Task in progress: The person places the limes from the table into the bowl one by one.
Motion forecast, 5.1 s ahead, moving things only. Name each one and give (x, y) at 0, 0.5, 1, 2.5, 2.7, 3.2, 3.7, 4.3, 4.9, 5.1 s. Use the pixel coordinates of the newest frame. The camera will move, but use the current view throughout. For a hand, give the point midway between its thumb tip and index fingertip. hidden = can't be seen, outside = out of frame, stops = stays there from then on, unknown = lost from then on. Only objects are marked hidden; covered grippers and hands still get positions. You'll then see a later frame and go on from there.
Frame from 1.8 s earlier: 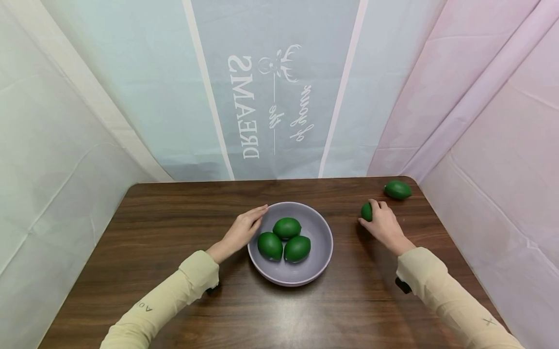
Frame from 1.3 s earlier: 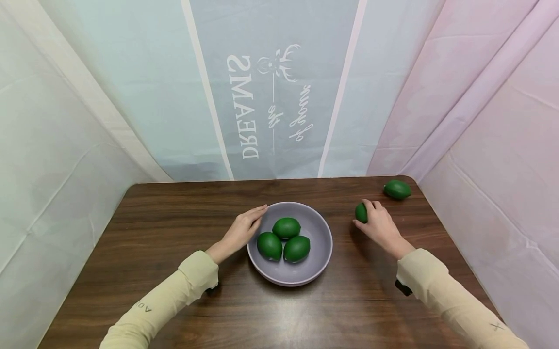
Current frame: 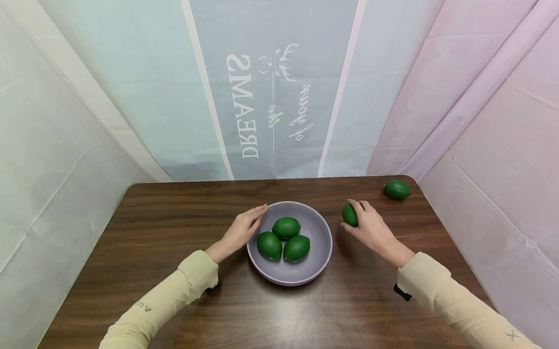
green lime: (351, 215) (347, 215) (340, 216) (318, 222) (316, 223) (312, 226) (310, 229) (301, 237) stops
right hand: (351, 212) (346, 212) (339, 213) (317, 220) (315, 221) (311, 225) (309, 228) (315, 223) (334, 215) (339, 214)

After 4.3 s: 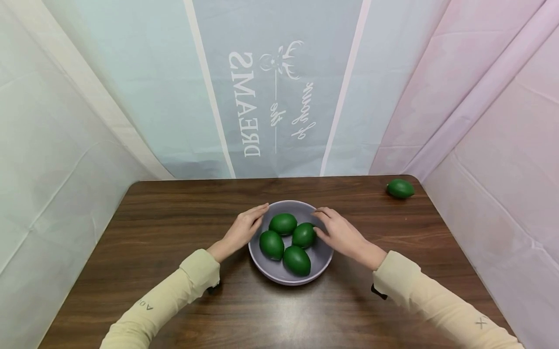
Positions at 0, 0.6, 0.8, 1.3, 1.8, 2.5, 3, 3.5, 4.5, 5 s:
right hand: (318, 223) (336, 215) (341, 214) (353, 209) (365, 206) (376, 203) (385, 200) (394, 194) (403, 185) (404, 184)

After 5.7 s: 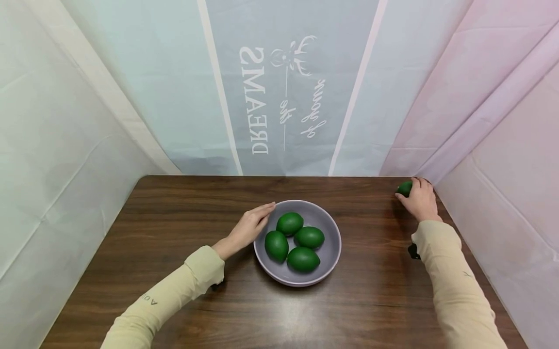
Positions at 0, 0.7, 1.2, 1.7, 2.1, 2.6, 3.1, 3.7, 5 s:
green lime: (408, 189) (407, 189) (407, 189) (406, 191) (403, 194) (403, 195) (402, 193) (399, 193) (386, 191)
right hand: (413, 186) (413, 185) (414, 186) (412, 190) (410, 193) (410, 194) (410, 191) (404, 191) (389, 190)

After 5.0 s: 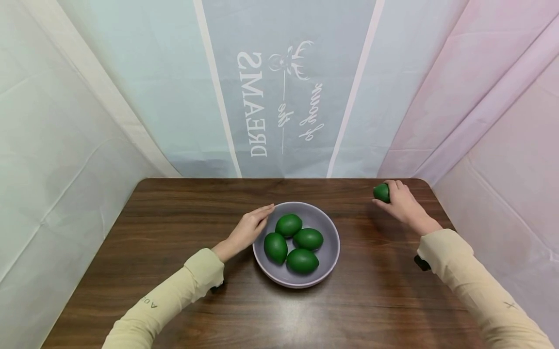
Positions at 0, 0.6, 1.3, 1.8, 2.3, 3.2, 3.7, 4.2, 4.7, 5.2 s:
green lime: (383, 193) (374, 192) (365, 194) (359, 196) (352, 199) (336, 201) (328, 204) (320, 208) (317, 211) (314, 213)
right hand: (386, 192) (377, 191) (368, 194) (360, 197) (352, 199) (335, 201) (327, 204) (320, 208) (315, 211) (312, 214)

